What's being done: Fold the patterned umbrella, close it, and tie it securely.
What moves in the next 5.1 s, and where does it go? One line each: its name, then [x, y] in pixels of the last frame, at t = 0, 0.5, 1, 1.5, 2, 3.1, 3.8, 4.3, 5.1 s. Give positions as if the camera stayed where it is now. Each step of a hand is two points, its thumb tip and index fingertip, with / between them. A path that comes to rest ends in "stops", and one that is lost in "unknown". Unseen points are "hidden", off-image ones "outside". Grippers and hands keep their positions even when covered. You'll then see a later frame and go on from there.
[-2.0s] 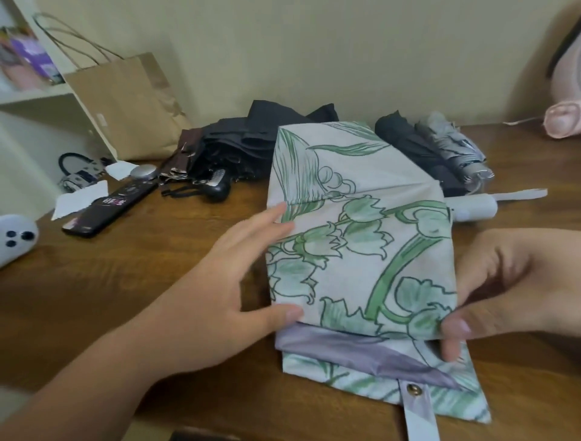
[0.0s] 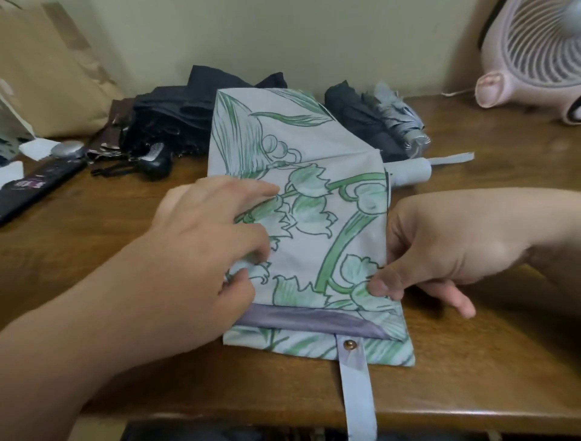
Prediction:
white umbrella with green floral pattern: [304, 218] [302, 208] [300, 203] [301, 211] [295, 214] [296, 215] [296, 193] [303, 206] [294, 211]
left hand: [244, 271]/[262, 268] [325, 284]/[337, 212] [310, 311]/[335, 241] [294, 277]/[332, 254] [275, 324]/[282, 254] [233, 187]/[233, 171] [255, 85]/[262, 72] [242, 257]/[266, 262] [263, 276]/[230, 212]
right hand: [373, 291]/[405, 299] [343, 239]/[376, 242] [313, 240]/[308, 203] [309, 237]/[342, 184] [301, 275]/[308, 209] [323, 255]/[332, 245] [323, 252]/[329, 247] [372, 223]/[362, 226] [349, 235]/[378, 227]

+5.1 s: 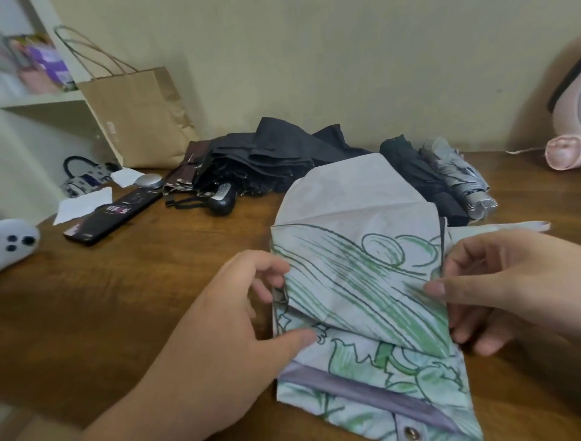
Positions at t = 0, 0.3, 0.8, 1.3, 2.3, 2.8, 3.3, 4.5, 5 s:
white umbrella with green floral pattern: [361, 277] [354, 282] [354, 279] [361, 284] [353, 295] [353, 294] [348, 293] [345, 292] [353, 289]
left hand: [325, 339]/[301, 272] [327, 330]/[300, 283] [292, 271]/[271, 236] [314, 300]/[315, 235] [303, 348]/[293, 272] [291, 334]/[277, 269] [279, 335]/[264, 301] [282, 318]/[273, 290] [283, 312]/[263, 297]
right hand: [421, 313]/[447, 302] [437, 343]/[439, 313] [417, 329]/[432, 281] [422, 319]/[459, 322] [440, 333]/[463, 324] [467, 318]/[489, 320] [465, 311]/[468, 315] [471, 355]/[434, 315] [442, 348]/[434, 330]

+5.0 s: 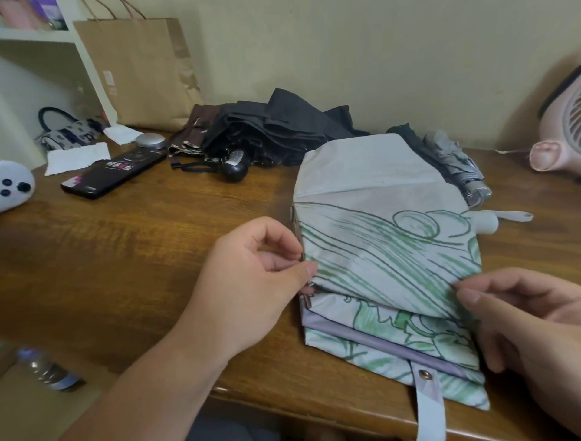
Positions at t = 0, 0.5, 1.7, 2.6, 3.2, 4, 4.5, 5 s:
white umbrella with green floral pattern: [386, 247] [387, 249] [386, 249] [385, 253] [380, 255] [376, 241] [380, 233] [394, 235]
left hand: [314, 267]/[298, 251] [308, 272]/[309, 241] [312, 282]/[317, 280] [307, 318]/[320, 293] [382, 330]/[384, 278] [335, 166]/[310, 161] [331, 169]/[309, 114] [359, 191]/[324, 117]
right hand: [466, 296]/[452, 285] [459, 299]/[453, 285] [458, 303]/[458, 285] [442, 352]/[442, 309] [445, 351]/[447, 315] [376, 290]/[387, 305] [414, 152]/[412, 170] [454, 134]/[465, 113]

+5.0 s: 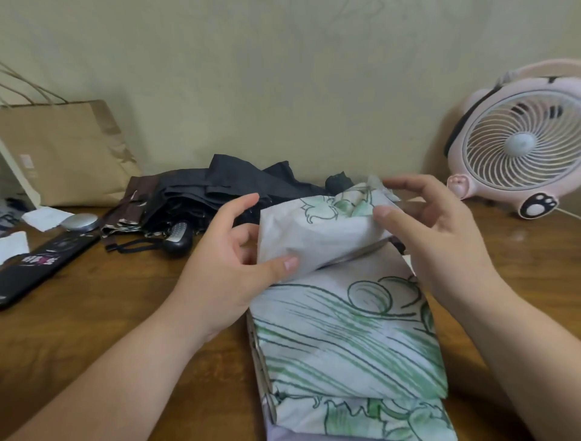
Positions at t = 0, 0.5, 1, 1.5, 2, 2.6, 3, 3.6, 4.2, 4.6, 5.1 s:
white umbrella with green floral pattern: [343, 305] [348, 320] [343, 331] [346, 335] [346, 340] [344, 338] [345, 338] [339, 333] [341, 325] [345, 326] [337, 320]
left hand: [302, 267]/[259, 194] [303, 326]/[304, 279] [308, 364]/[292, 294] [284, 340]/[290, 316] [325, 377]/[299, 313] [307, 326]/[281, 264] [287, 341]/[265, 293] [328, 373]/[321, 343] [355, 364]/[369, 295] [364, 392]/[395, 356] outside/[462, 424]
right hand: [374, 203]/[381, 181] [399, 308]/[393, 256] [385, 325]/[393, 333] [408, 308]/[368, 306] [408, 322]/[376, 317] [424, 380]/[387, 354] [426, 369]/[398, 360] [394, 354]/[404, 326] [402, 367]/[404, 365] [349, 287]/[346, 253] [321, 275]/[326, 247]

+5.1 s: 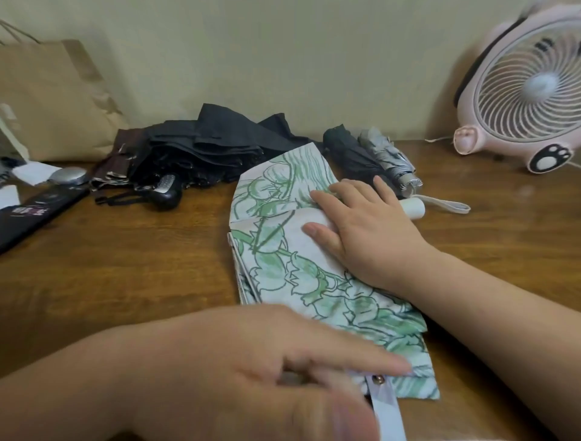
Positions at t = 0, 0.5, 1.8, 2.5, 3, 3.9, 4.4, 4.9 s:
white umbrella with green floral pattern: [318, 262] [323, 264] [319, 249] [314, 252] [320, 259] [323, 267] stops
left hand: [390, 409]/[428, 350] [323, 331]/[315, 216] [311, 275]/[320, 280] [281, 242]/[252, 248] [274, 216]/[263, 205] [324, 257]/[325, 197] [311, 302]/[336, 272] [280, 181]/[275, 202]
right hand: [307, 223]/[316, 198] [328, 338]/[321, 201] [325, 120]/[328, 127] [372, 271]/[365, 232] [382, 246]/[377, 245] [385, 303]/[375, 291] [289, 229]/[294, 204] [279, 270]/[290, 191]

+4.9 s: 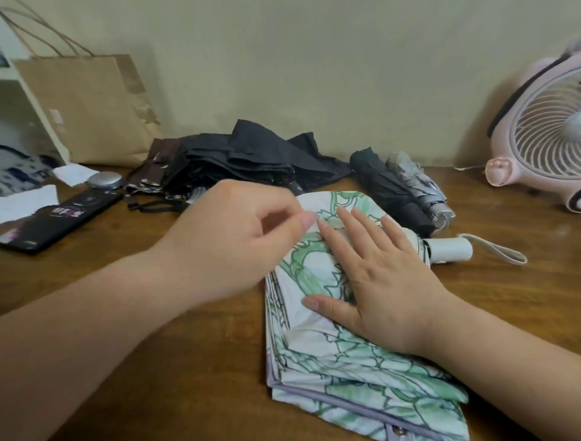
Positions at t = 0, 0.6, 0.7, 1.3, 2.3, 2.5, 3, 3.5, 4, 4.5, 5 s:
white umbrella with green floral pattern: [350, 296] [349, 288] [350, 288] [349, 284] [350, 279] [350, 280] [341, 274] [353, 291] [357, 299] [358, 304] [358, 305]
left hand: [321, 209]/[312, 229] [340, 278]/[364, 229] [337, 284]/[371, 240] [347, 305]/[385, 281] [348, 312]/[390, 301] [361, 320]/[393, 309] [361, 320]/[392, 311] [375, 428]/[396, 332] [303, 267]/[288, 261] [312, 270]/[282, 245] [309, 304]/[309, 259]
right hand: [309, 296]/[322, 214] [357, 185]/[365, 189] [352, 189]/[362, 197] [343, 182]/[338, 171] [346, 152]/[349, 153] [342, 153]/[343, 154] [370, 133]/[374, 113] [405, 329]/[406, 305] [407, 341]/[407, 316] [419, 358]/[407, 321] [411, 323]/[416, 315]

